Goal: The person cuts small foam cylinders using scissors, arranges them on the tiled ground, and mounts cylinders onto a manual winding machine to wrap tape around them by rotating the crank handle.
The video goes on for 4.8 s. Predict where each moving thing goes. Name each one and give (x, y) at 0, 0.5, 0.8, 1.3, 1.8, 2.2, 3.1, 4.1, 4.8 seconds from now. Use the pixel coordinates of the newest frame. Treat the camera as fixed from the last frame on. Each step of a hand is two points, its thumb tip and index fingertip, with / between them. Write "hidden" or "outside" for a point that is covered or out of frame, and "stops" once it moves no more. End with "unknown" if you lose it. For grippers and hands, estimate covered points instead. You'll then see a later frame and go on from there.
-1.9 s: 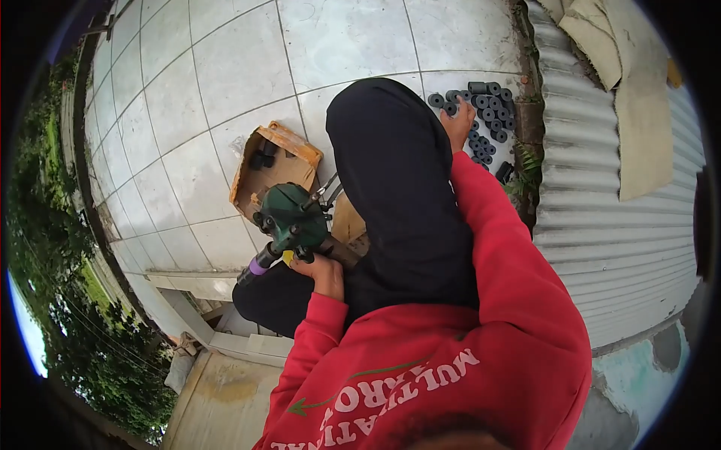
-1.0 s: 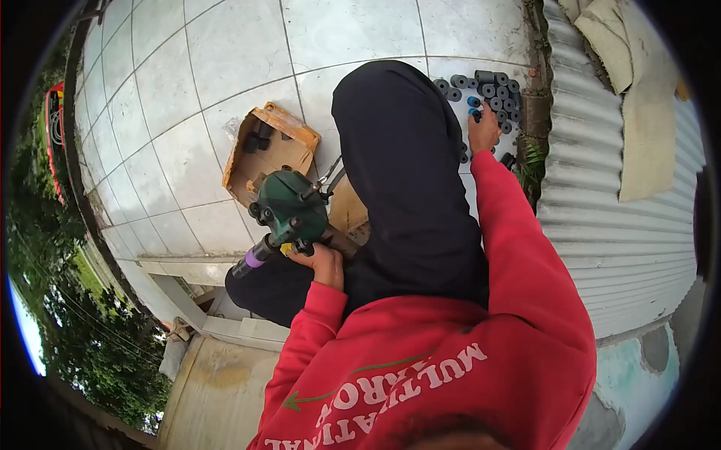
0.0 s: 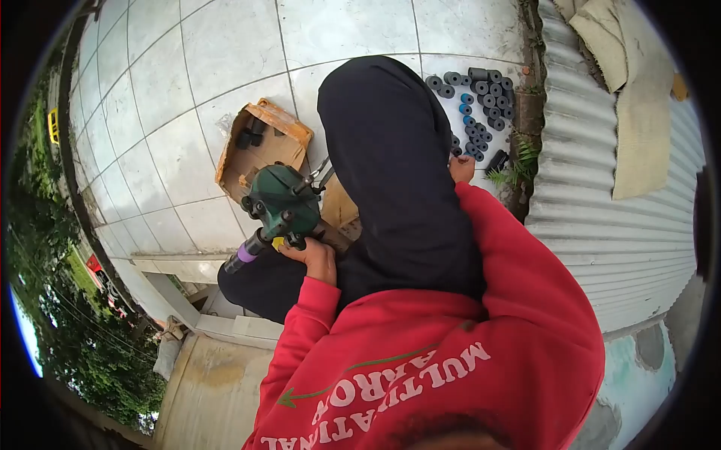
blue-wrapped foam cylinder: (467, 120) (468, 121) (470, 111) (465, 106) (467, 117) (469, 112) (467, 157) stops
left hand: (286, 226)/(284, 219) (288, 224)/(286, 221) (286, 227)/(286, 223) (285, 233)/(287, 224) (289, 226)/(286, 227) (290, 227)/(287, 228) (274, 236)/(288, 223) stops
right hand: (453, 154)/(459, 156) (462, 123)/(476, 110) (461, 114)/(475, 103) (464, 112)/(464, 108) (467, 112)/(472, 107) (471, 114)/(476, 102) (487, 145)/(494, 140) (496, 135)/(490, 135) (485, 147)/(486, 145)

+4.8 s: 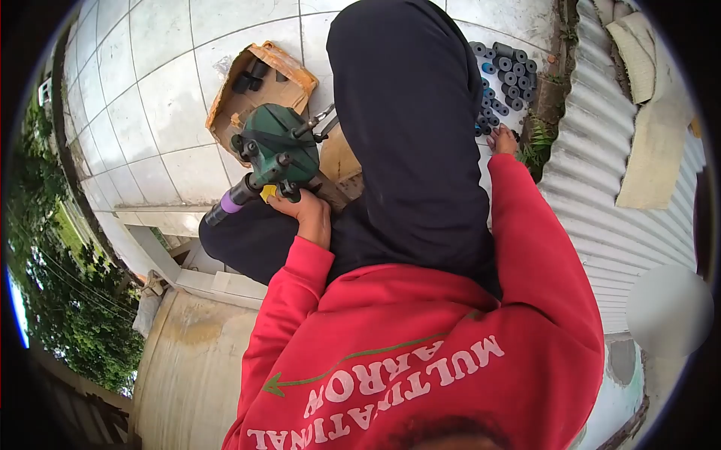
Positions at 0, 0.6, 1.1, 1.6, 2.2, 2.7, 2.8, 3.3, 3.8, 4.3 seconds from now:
green-wrapped foam cylinder: hidden hidden hidden hidden hidden (499, 101) (500, 97) (495, 99) (486, 104) (457, 118)
blue-wrapped foam cylinder: (488, 67) (488, 67) (488, 67) (488, 67) (488, 67) (488, 67) (488, 67) (483, 66) (471, 62) (429, 50)
left hand: (265, 184)/(280, 177) (272, 180)/(280, 178) (269, 180)/(282, 175) (268, 179)/(282, 174) (279, 176)/(279, 178) (281, 179)/(280, 178) (282, 180)/(281, 179) (279, 181)/(277, 175) (274, 180)/(274, 176) (288, 226)/(278, 212)
right hand: (497, 124)/(499, 123) (494, 130)/(490, 128) (491, 128)/(499, 127) (469, 104)/(478, 94) (474, 104)/(483, 101) (506, 94)/(496, 90) (507, 87)/(496, 86) (478, 85)/(488, 82) (496, 80)/(507, 74) (415, 87)/(452, 32)

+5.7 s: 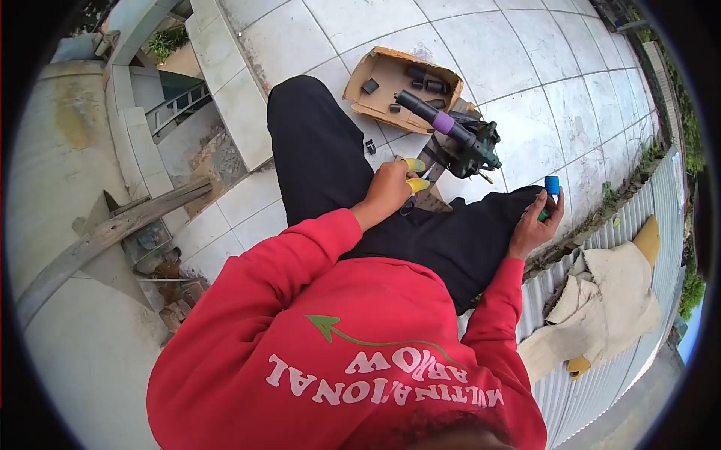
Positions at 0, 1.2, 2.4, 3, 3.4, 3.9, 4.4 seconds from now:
green-wrapped foam cylinder: (544, 214) (443, 197) (424, 188) (419, 185) (428, 187) (422, 183) (412, 179)
blue-wrapped foam cylinder: (552, 184) (402, 165) (379, 123) hidden hidden hidden hidden
left hand: (423, 183)/(419, 166) (397, 151)/(408, 148) (377, 115)/(373, 113) (385, 119)/(385, 113) (397, 175)/(414, 167) (408, 182)/(419, 166) (404, 174)/(418, 167)
right hand: (543, 194)/(559, 189) (426, 184)/(428, 161) (430, 179)/(416, 168) (430, 183)/(420, 164) (429, 201)/(440, 170) (428, 196)/(431, 184) (431, 191)/(433, 185)

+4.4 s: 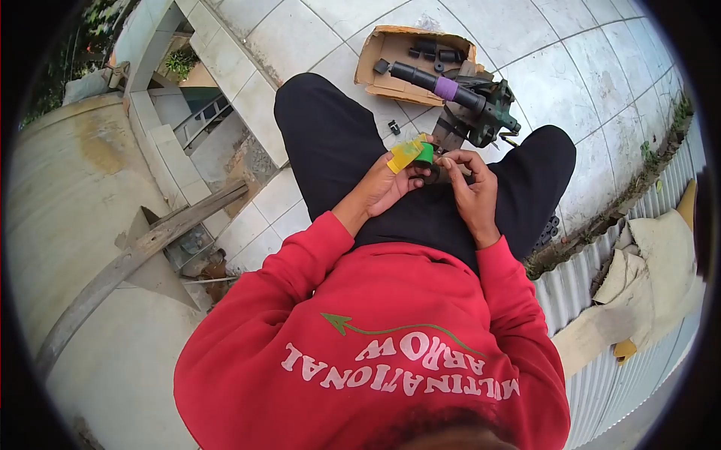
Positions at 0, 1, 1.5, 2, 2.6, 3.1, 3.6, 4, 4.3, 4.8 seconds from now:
green-wrapped foam cylinder: (424, 154) (401, 123) hidden hidden hidden hidden (409, 80) (446, 50) stops
left hand: (411, 150)/(430, 141) (390, 122)/(397, 106) (391, 114)/(394, 96) (267, 108)/(262, 95) (362, 72)/(365, 63) (407, 62)/(414, 49) (381, 74)/(393, 59) (300, 60)/(295, 44) (395, 141)/(401, 112) (381, 81)/(379, 61)
right hand: (446, 165)/(447, 158) (408, 155)/(410, 149) (417, 124)/(421, 118) (434, 139)/(437, 134) (422, 156)/(425, 149) (426, 148)/(429, 141) (420, 142)/(423, 134) (417, 136)/(419, 130) (410, 125)/(412, 117) (391, 113)/(394, 89)

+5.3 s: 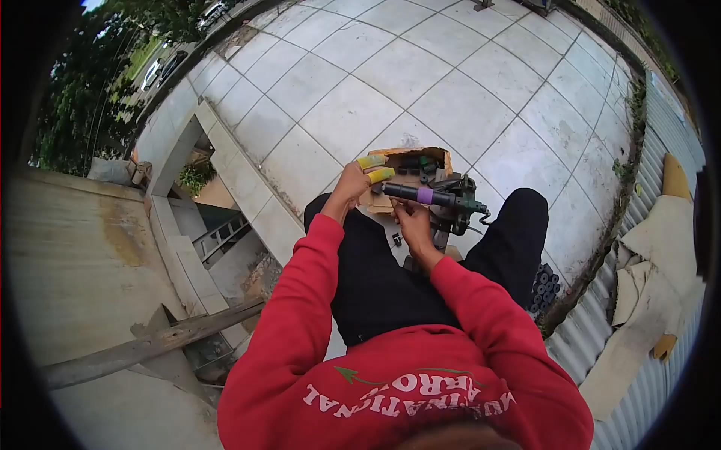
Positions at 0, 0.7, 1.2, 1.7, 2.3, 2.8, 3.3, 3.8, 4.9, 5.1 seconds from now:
left hand: (388, 170)/(383, 159) (416, 184)/(412, 167) (405, 204)/(405, 193) (397, 218)/(385, 203) (377, 190)/(370, 176) (411, 172)/(409, 157) (409, 190)/(418, 187) (405, 203)/(411, 205) (399, 215)/(392, 205) (400, 215)/(396, 206)
right hand: (392, 203)/(390, 204) (414, 211)/(410, 207) (411, 217)/(409, 218) (403, 229)/(402, 230) (396, 218)/(395, 218) (410, 210)/(407, 209) (411, 208)/(408, 205) (414, 208)/(411, 205) (413, 213)/(413, 205) (413, 216)/(413, 207)

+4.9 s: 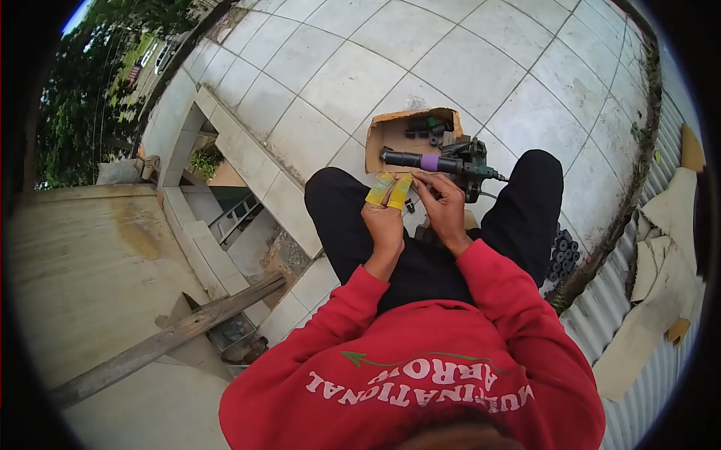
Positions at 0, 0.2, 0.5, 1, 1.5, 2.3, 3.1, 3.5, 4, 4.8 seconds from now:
left hand: (404, 185)/(396, 174) (405, 185)/(401, 176) (404, 186)/(405, 177) (398, 184)/(405, 175) (388, 176)/(404, 170) (408, 181)/(404, 168) (407, 178)/(400, 159) (412, 175)/(393, 154) (405, 174)/(392, 153) (405, 172)/(390, 152)

